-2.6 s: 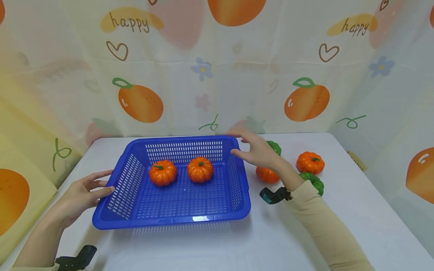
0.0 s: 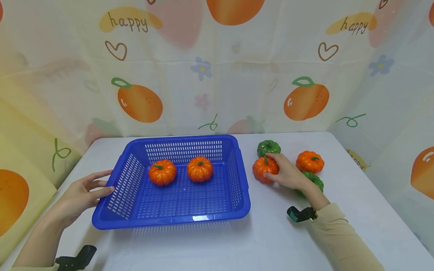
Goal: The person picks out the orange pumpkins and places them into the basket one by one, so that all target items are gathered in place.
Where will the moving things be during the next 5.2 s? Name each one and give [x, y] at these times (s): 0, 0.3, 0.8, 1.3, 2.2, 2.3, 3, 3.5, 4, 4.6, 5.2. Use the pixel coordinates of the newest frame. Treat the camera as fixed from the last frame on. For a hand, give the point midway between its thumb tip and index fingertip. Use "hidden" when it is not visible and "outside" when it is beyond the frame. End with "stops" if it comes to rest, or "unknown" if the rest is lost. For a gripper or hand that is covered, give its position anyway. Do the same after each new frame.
orange toy pumpkin: [266, 170] [266, 170] [266, 170] [266, 170] [268, 163] [268, 162] [267, 154] [266, 148] [256, 141] [237, 139] [221, 141]
right hand: [261, 164] [261, 165] [260, 166] [260, 166] [262, 160] [262, 159] [262, 151] [260, 145] [251, 137] [232, 136] [215, 139]

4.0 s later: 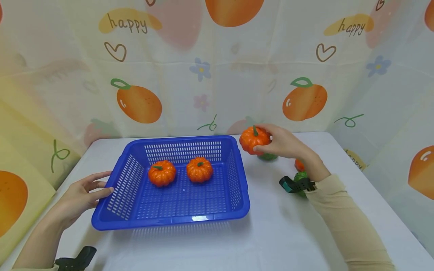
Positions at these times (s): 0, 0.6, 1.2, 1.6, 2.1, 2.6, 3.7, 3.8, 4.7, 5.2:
orange toy pumpkin: [255, 141] [236, 139] [220, 142] [210, 143] [194, 150] [184, 155] [163, 177] [162, 179] [155, 195] [155, 201]
right hand: [250, 138] [231, 136] [214, 139] [204, 140] [189, 146] [179, 153] [158, 176] [156, 177] [149, 193] [147, 199]

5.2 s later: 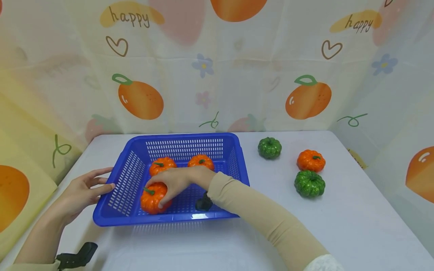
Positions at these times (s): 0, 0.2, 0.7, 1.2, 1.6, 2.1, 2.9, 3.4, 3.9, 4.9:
right hand: [149, 196] [149, 198] [149, 198] [147, 197] [146, 195] [148, 188] [159, 172] [169, 168] [189, 159] [245, 141]

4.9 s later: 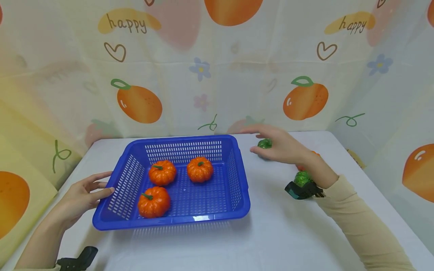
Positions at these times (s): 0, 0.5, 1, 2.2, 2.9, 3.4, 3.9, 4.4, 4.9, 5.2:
orange toy pumpkin: [308, 163] [308, 163] [308, 163] [308, 163] [308, 163] [309, 161] [309, 161] [309, 157] [308, 152] [303, 151]
right hand: [242, 142] [268, 138] [286, 140] [307, 150] [307, 157] [305, 158] [305, 158] [307, 156] [306, 150] [301, 148]

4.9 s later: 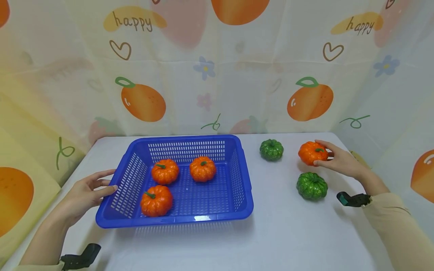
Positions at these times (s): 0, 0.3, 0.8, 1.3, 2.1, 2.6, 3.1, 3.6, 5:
orange toy pumpkin: [313, 154] [309, 152] [302, 151] [296, 150] [278, 149] [264, 150] [255, 152] [245, 152] [214, 167]
right hand: [310, 151] [305, 150] [299, 150] [291, 149] [274, 147] [260, 148] [249, 150] [240, 150] [208, 165]

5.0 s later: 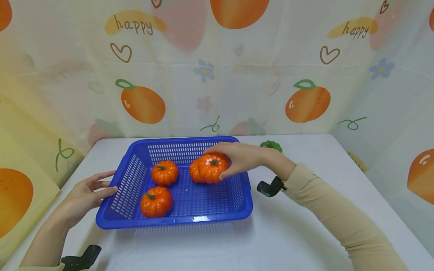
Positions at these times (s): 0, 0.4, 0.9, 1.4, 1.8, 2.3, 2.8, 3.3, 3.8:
orange toy pumpkin: [214, 168] [206, 172] [202, 178] [200, 185] [199, 190] [199, 194] [200, 197] stops
right hand: [208, 166] [200, 171] [195, 177] [193, 183] [193, 187] [193, 191] [193, 194] stops

